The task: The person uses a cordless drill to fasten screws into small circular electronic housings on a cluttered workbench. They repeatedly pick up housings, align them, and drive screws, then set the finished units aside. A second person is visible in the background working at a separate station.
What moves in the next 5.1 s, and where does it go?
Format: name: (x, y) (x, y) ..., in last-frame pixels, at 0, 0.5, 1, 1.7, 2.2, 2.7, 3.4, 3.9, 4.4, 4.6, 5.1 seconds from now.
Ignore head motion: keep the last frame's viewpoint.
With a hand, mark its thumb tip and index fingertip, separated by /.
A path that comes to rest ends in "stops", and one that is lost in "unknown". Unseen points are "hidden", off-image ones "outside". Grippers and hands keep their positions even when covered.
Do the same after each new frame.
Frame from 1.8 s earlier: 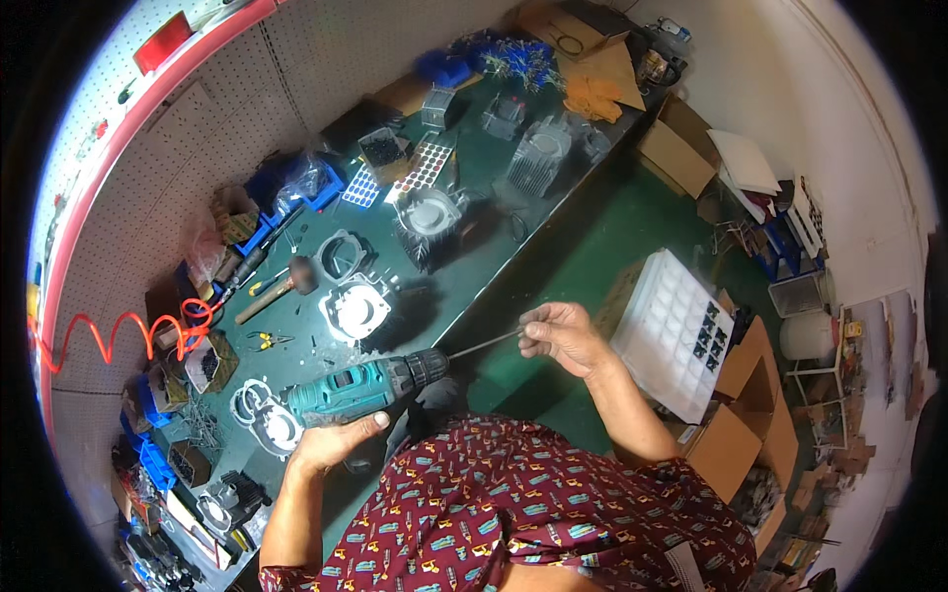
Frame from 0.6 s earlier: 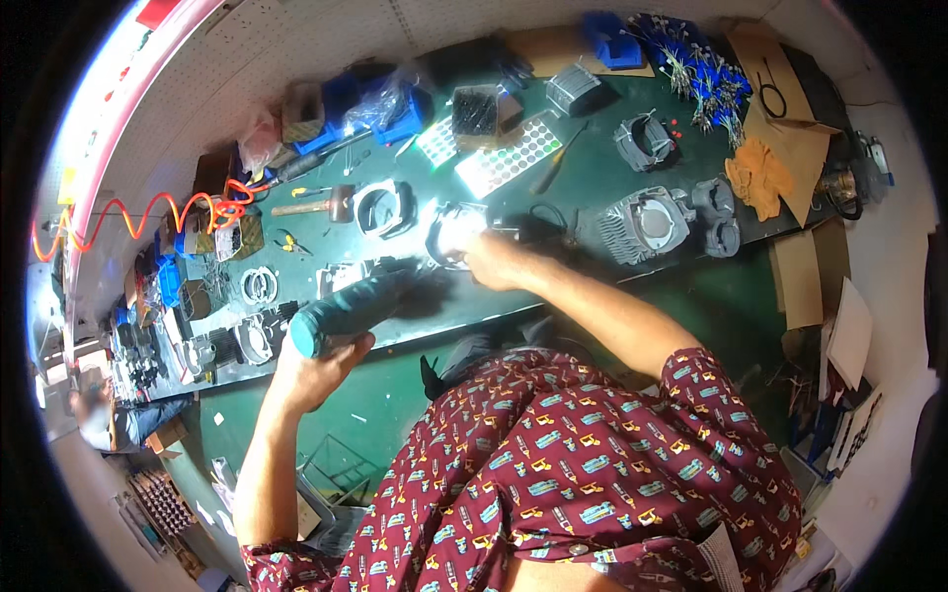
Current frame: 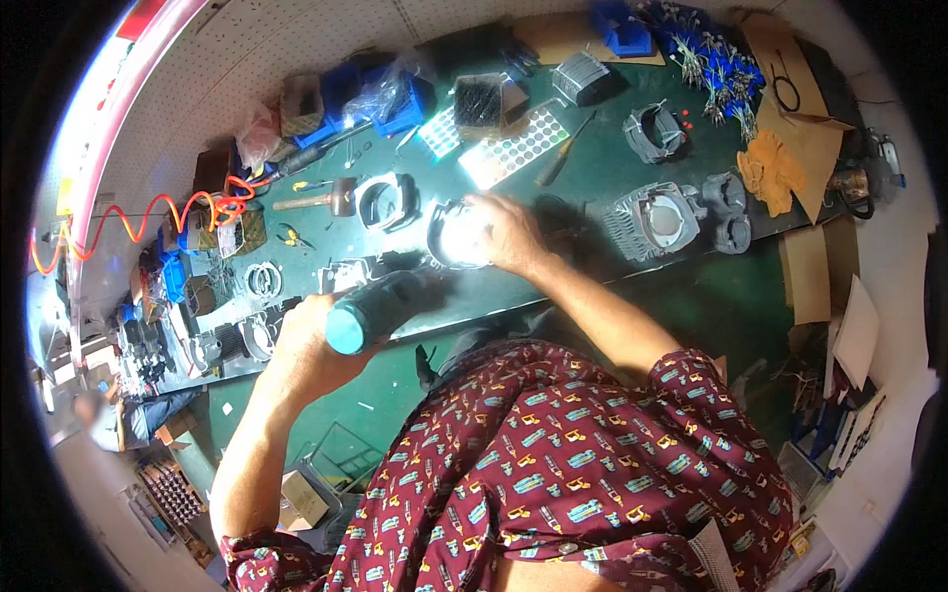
teal cordless drill: (376, 309) (357, 334) (338, 343) (277, 305) (286, 311) (309, 324) (314, 335) (302, 372) (328, 377) (337, 375) (332, 386)
finned metal lamp housing with round lens: (464, 235) (439, 251) (420, 264) (389, 260) (391, 263) (397, 271) (421, 259) (425, 262) (453, 264) stops
left hand: (376, 342)/(364, 319) (360, 358)/(349, 337) (349, 370)/(344, 351) (299, 341)/(293, 340) (308, 342)/(302, 310) (323, 354)/(323, 328) (342, 373)/(333, 336) (339, 394)/(334, 376) (361, 398)/(355, 377) (370, 400)/(364, 384) (358, 404)/(352, 390)
right hand: (476, 222)/(470, 197) (449, 239)/(436, 215) (425, 263)/(420, 228) (391, 252)/(388, 226) (398, 260)/(392, 233) (409, 253)/(402, 232) (433, 246)/(423, 217) (466, 223)/(447, 232) (506, 214)/(503, 219) (515, 208)/(513, 207) (525, 218)/(525, 210)

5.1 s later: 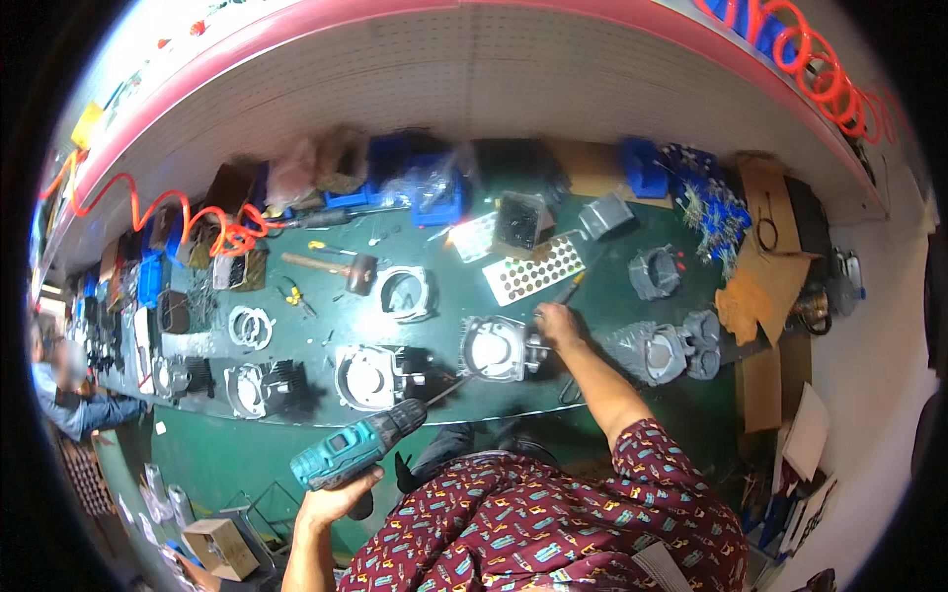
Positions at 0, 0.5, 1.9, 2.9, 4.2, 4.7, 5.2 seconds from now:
teal cordless drill: (351, 451) (344, 446) (280, 513) (168, 499) hidden hidden (116, 414)
left hand: (380, 475)/(372, 460) (370, 475)/(362, 457) (303, 527)/(294, 517) (177, 502)/(174, 498) unknown
right hand: (538, 320)/(539, 312) (545, 319)/(546, 311) (415, 247)/(416, 237) (181, 321)/(182, 313) (129, 287)/(130, 285) (129, 282)/(129, 278) (133, 365)/(134, 363)

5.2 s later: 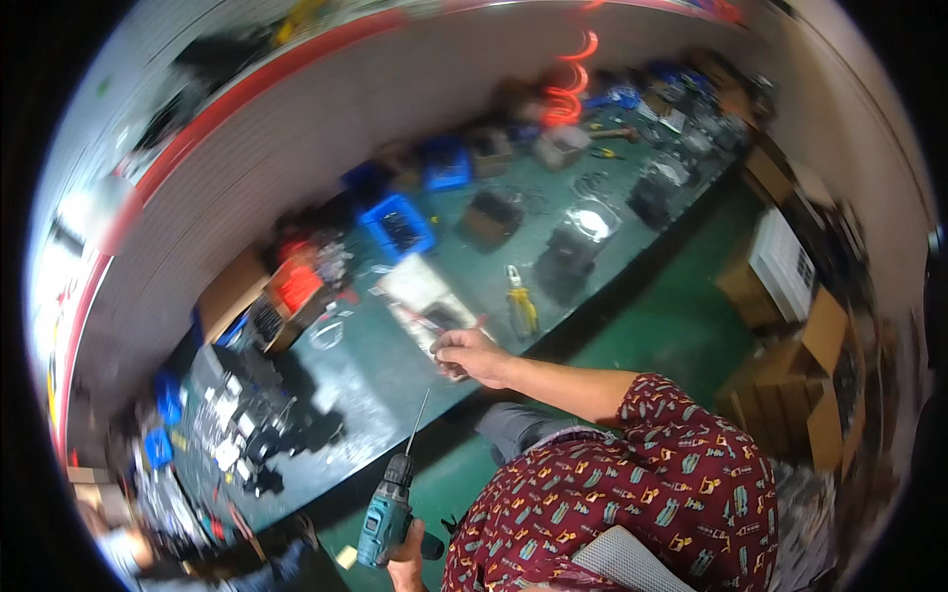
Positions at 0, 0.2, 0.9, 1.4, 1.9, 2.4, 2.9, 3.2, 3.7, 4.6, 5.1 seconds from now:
teal cordless drill: (387, 517) (439, 448) (698, 226) (685, 122) (670, 90) (676, 86) (678, 83) (685, 84) (684, 91) (647, 80) (645, 78)
finned metal lamp housing with round lens: (690, 151) (690, 151) (690, 151) (690, 151) (690, 151) (646, 116) (647, 114) (642, 122) (639, 131) (624, 134) (625, 138)
left hand: (418, 521)/(405, 510) (468, 469)/(455, 453) (706, 249)/(706, 234) (699, 137)/(687, 135) (685, 100)/(673, 99) (688, 96)/(678, 91) (688, 89)/(677, 85) (693, 90)/(684, 86) (694, 97)/(686, 96) (664, 91)/(659, 92) (663, 89)/(655, 90)
right hand: (441, 355)/(438, 354) (569, 342)/(563, 338) (753, 242)/(748, 242) (753, 155)/(746, 150) (702, 102)/(698, 98) (674, 111)/(663, 102) (665, 97)/(659, 89) (661, 102)/(655, 95) (657, 108)/(650, 100) (649, 108)/(638, 107) (650, 110)/(639, 107)

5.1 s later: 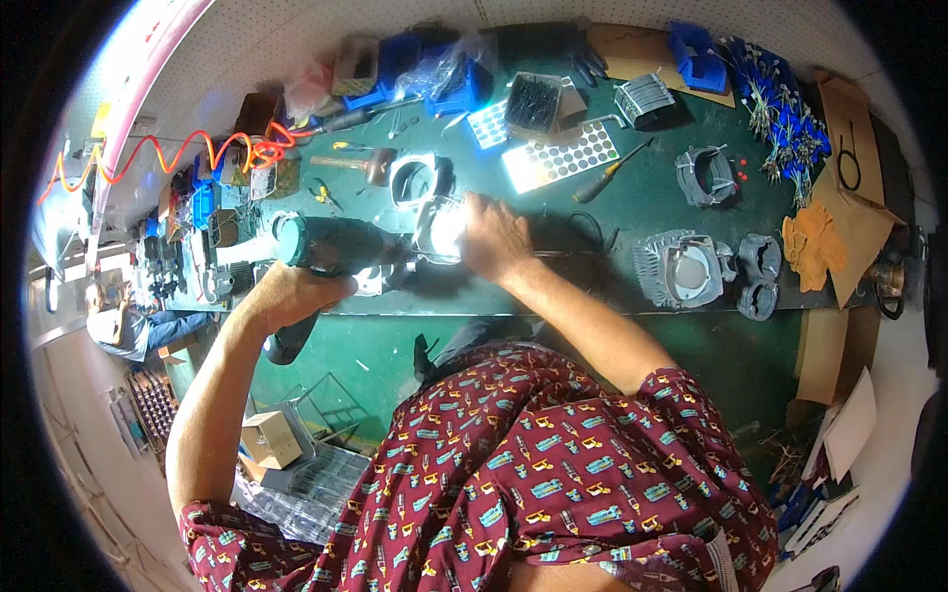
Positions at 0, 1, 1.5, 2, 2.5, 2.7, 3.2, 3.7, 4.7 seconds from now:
teal cordless drill: (329, 246) (319, 189) (323, 180) (398, 304) (408, 341) (400, 332) (393, 330) (412, 354) (368, 360)
finned metal lamp housing with round lens: (449, 229) (440, 224) (437, 228) (495, 276) (487, 278) (479, 273) (476, 274) (475, 275) (486, 274)
left hand: (351, 284)/(344, 274) (315, 236)/(320, 213) (314, 219)/(320, 197) (366, 313)/(374, 272) (389, 350)/(379, 322) (387, 341)/(374, 315) (381, 352)/(380, 324) (391, 362)/(390, 336) (379, 388)/(374, 368)
right hand: (472, 227)/(477, 201) (452, 255)/(474, 196) (441, 260)/(467, 201) (509, 315)/(526, 252) (497, 314)/(509, 253) (495, 308)/(506, 247) (492, 307)/(503, 246) (498, 307)/(500, 243) (513, 269)/(525, 232)

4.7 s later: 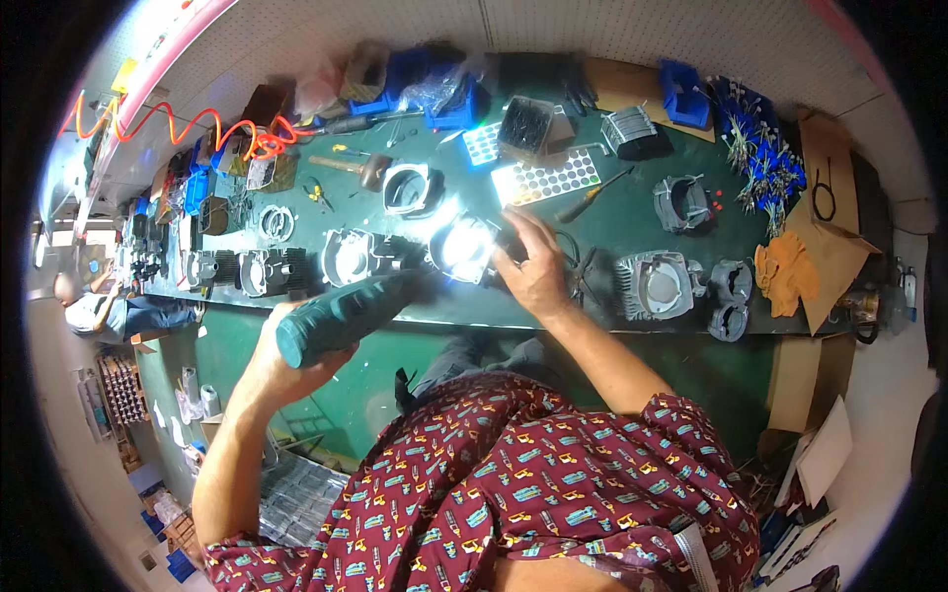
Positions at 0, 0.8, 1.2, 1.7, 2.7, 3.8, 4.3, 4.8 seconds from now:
teal cordless drill: (344, 315) (230, 435) (197, 426) (160, 386) (154, 301) (156, 303) (163, 298) (166, 311)
finned metal lamp housing with round lens: (470, 249) (512, 275) stops
left hand: (352, 347)/(349, 325) (253, 451)/(243, 444) (212, 442)/(207, 423) (168, 393)/(169, 383) (156, 310)/(162, 302) (160, 310)/(164, 303) (166, 303)/(170, 300) (167, 305)/(180, 311)
right hand: (495, 250)/(510, 214) (306, 315)/(308, 310) (229, 319)/(237, 307) (175, 286)/(183, 287) (159, 240)/(162, 232) (195, 204)/(200, 201) (207, 161)/(210, 159) (219, 159)/(226, 157)

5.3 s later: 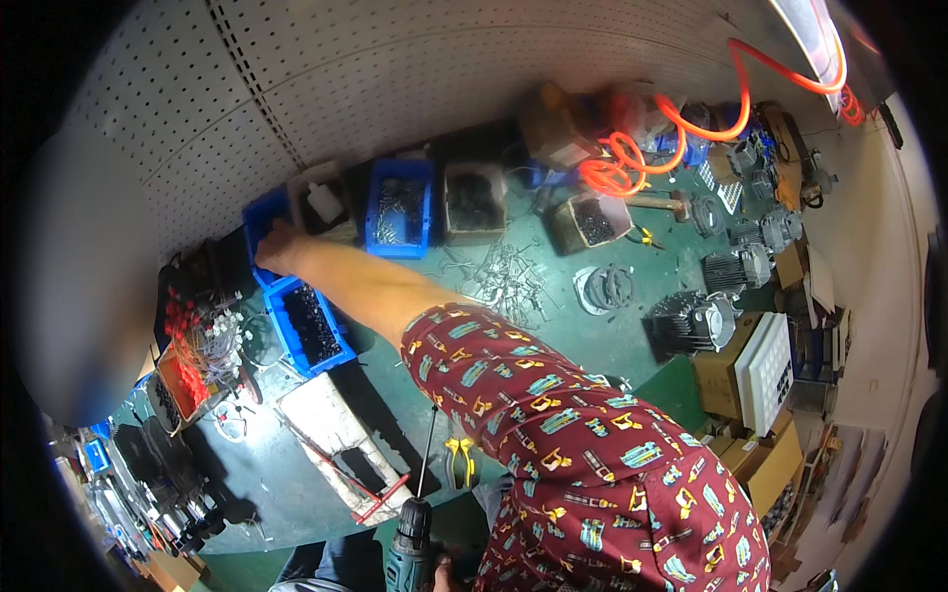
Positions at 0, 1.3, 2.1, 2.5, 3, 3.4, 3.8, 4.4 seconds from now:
teal cordless drill: (412, 556) (614, 455) (749, 378) (770, 374) (754, 384) (738, 386) (744, 376) (783, 338)
small black screw: hidden (743, 379) (778, 405) (801, 360) (793, 352) (791, 378) (799, 386) hidden
left hand: (422, 532)/(414, 521) (632, 472)/(617, 455) (754, 404)/(747, 387) (773, 394)/(772, 381) (758, 402)/(755, 388) (748, 400)/(740, 384) (752, 393)/(744, 379) (785, 355)/(779, 347)
right hand: (278, 264)/(276, 262) (745, 382)/(742, 378) (783, 403)/(783, 399) (803, 358)/(802, 355) (797, 348)/(796, 345) (793, 368)/(792, 367) (801, 377)/(801, 381) (740, 378)/(735, 381)

